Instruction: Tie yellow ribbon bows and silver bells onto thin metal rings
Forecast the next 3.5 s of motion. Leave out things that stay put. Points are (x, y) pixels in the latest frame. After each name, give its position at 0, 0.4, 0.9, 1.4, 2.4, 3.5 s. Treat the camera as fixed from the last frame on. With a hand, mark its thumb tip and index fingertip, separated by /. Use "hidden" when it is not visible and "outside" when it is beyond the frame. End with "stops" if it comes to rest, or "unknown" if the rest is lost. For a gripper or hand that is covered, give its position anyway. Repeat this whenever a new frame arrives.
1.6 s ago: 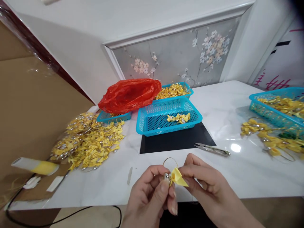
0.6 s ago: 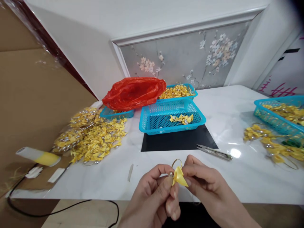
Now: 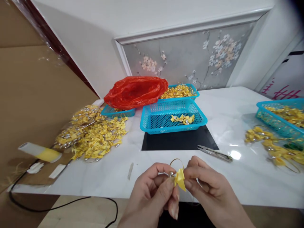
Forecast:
metal ring with yellow bow and silver bell: (178, 177) (181, 178) (179, 178) (181, 182) (163, 176) (160, 178)
right hand: (183, 178)/(180, 190) (184, 179)/(180, 191) (185, 179)/(176, 189) (185, 177)/(183, 188) (174, 196)/(163, 190) (175, 186)/(159, 188)

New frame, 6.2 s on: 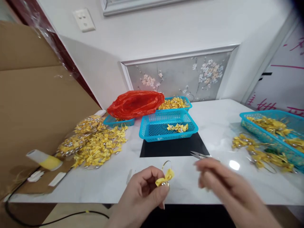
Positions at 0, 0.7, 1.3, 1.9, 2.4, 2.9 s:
metal ring with yellow bow and silver bell: (165, 178) (176, 176) (170, 173) stops
left hand: (171, 183)/(165, 186) (172, 170)/(172, 183) (166, 170)/(169, 180) (163, 171)/(169, 180) (163, 172)/(168, 179) (166, 178)/(171, 178)
right hand: (209, 178)/(201, 169) (171, 188)/(176, 174) (193, 186)/(185, 176) (190, 185)/(179, 182) (189, 186)/(179, 183) (186, 184)/(179, 187)

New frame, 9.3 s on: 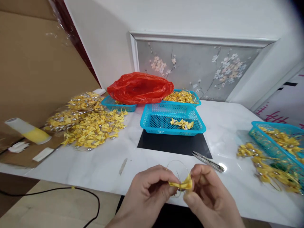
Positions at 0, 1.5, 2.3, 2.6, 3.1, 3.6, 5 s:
metal ring with yellow bow and silver bell: (181, 183) (174, 192) (174, 192) (175, 192) (175, 183) (155, 187) (164, 164)
left hand: (178, 184)/(182, 192) (175, 186)/(172, 198) (176, 186)/(171, 197) (177, 187)/(171, 198) (175, 177)/(175, 187) (168, 185)/(163, 189) (161, 167)/(164, 161)

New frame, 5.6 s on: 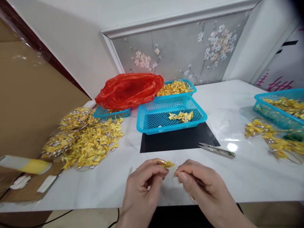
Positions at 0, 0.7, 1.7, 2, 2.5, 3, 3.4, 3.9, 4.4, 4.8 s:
metal ring with yellow bow and silver bell: (167, 165) (168, 168) (166, 173) (166, 173) (170, 172) (170, 172) (171, 172) (169, 173) (171, 176) (170, 172)
left hand: (164, 170)/(171, 177) (169, 170)/(170, 175) (163, 177)/(167, 181) (163, 172)/(167, 181) (165, 176)/(170, 183) (169, 177)/(174, 183) (167, 179)/(174, 188) (164, 177)/(167, 186) (167, 176)/(171, 186) (166, 176)/(175, 179)
right hand: (179, 173)/(175, 183) (176, 202)/(167, 197) (182, 173)/(171, 175) (180, 172)/(170, 178) (181, 177)/(173, 182) (184, 178)/(171, 179) (182, 178)/(172, 179) (186, 177)/(173, 178) (180, 181)/(173, 187) (177, 179)/(168, 177)

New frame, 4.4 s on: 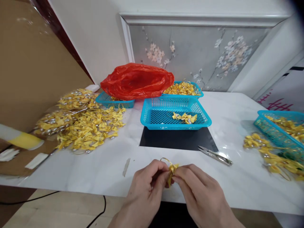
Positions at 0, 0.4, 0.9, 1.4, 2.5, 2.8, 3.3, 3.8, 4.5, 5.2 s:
metal ring with yellow bow and silver bell: (171, 171) (171, 167) (169, 162) (168, 160) (168, 165) (164, 164) (166, 160) (169, 159) (175, 170) (172, 167)
needle with yellow thread: hidden hidden (196, 162) hidden (216, 129) (204, 146) (202, 159) (201, 156) (215, 145) (225, 147)
left hand: (167, 170)/(170, 181) (166, 170)/(175, 175) (159, 161)/(166, 169) (158, 158)/(164, 167) (159, 162)/(164, 168) (157, 160)/(161, 167) (156, 158)/(160, 162) (160, 157)/(157, 165) (175, 169)/(170, 159) (173, 165)/(174, 168)
right hand: (180, 177)/(172, 182) (178, 175)/(169, 171) (212, 163)/(206, 173) (236, 156)/(235, 145) (220, 141)/(210, 136) (211, 151)/(202, 145) (210, 159)/(205, 163) (208, 155)/(205, 159) (224, 145)/(221, 151) (240, 146)/(234, 153)

